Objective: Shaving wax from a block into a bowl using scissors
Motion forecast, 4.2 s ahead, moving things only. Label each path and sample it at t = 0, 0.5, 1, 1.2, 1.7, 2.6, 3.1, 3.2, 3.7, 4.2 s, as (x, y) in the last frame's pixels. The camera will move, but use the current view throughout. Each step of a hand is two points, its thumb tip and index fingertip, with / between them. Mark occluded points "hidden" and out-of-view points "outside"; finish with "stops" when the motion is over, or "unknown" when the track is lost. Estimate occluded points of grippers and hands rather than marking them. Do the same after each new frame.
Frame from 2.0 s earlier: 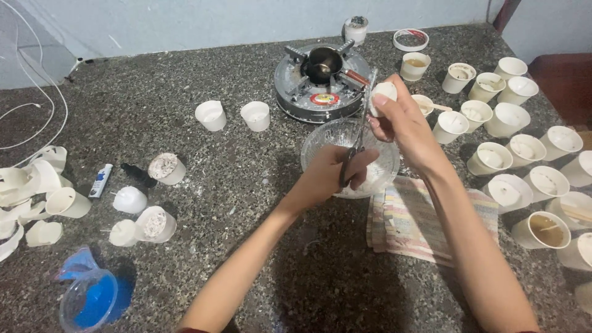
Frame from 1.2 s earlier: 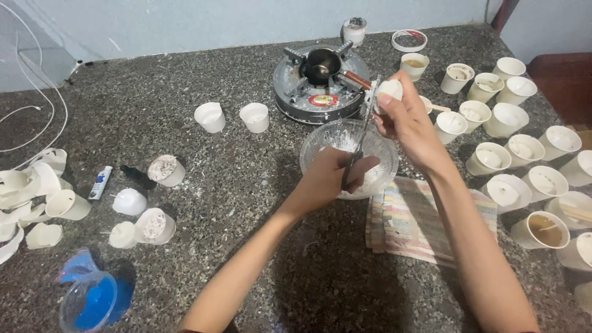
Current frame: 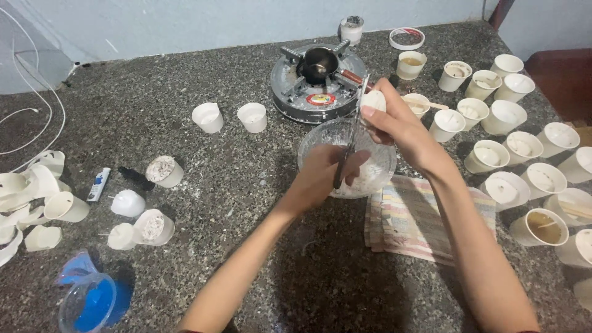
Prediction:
round white wax block: (373, 105) (378, 100) (372, 99) (381, 95) (387, 94) (395, 89) (375, 105) (377, 101) (380, 93) (380, 96)
left hand: (368, 150)/(356, 179) (367, 147)/(352, 183) (366, 144)/(357, 177) (367, 148)/(357, 180) (378, 156)/(360, 187) (376, 156)/(363, 187) (373, 148)/(368, 181) (375, 149)/(373, 181) (374, 147)/(367, 185) (376, 149)/(366, 183)
right hand: (363, 107)/(366, 105) (367, 103)/(372, 103) (364, 102)/(364, 106) (370, 99)/(371, 101) (383, 90)/(380, 96) (384, 91)/(387, 90) (367, 109)/(366, 106) (369, 107)/(371, 104) (370, 95)/(373, 99) (370, 99)/(374, 100)

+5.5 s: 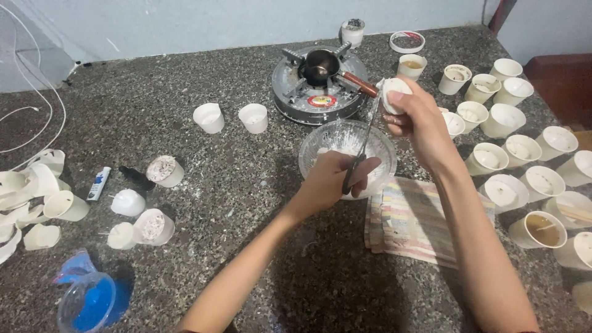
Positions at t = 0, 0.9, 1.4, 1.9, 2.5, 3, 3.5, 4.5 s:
black-handled scissors: (363, 146) (359, 141) (356, 137) (358, 139) (356, 138) (357, 139) (354, 138) (349, 136)
round white wax block: (395, 95) (382, 100) (381, 107) stops
left hand: (378, 157)/(366, 188) (372, 150)/(353, 177) (353, 158)/(341, 169) (361, 158)/(349, 167) (363, 156)/(355, 178) (349, 162)/(334, 154) (344, 162)/(332, 163) (354, 158)/(333, 180)
right hand: (391, 96)/(385, 88) (385, 88)/(375, 110) (386, 92)/(378, 116) (388, 89)/(375, 113) (389, 92)/(379, 117) (392, 90)/(371, 115) (386, 88)/(376, 114) (387, 84)/(377, 113)

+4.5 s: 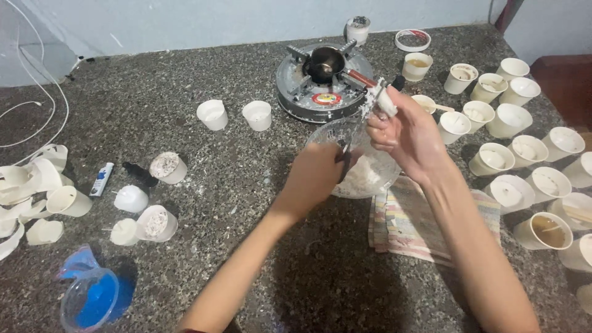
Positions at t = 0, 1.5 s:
black-handled scissors: (354, 134) (316, 136)
left hand: (359, 156)/(337, 178) (315, 173)/(301, 184)
right hand: (395, 82)/(384, 111) (383, 105)/(379, 120)

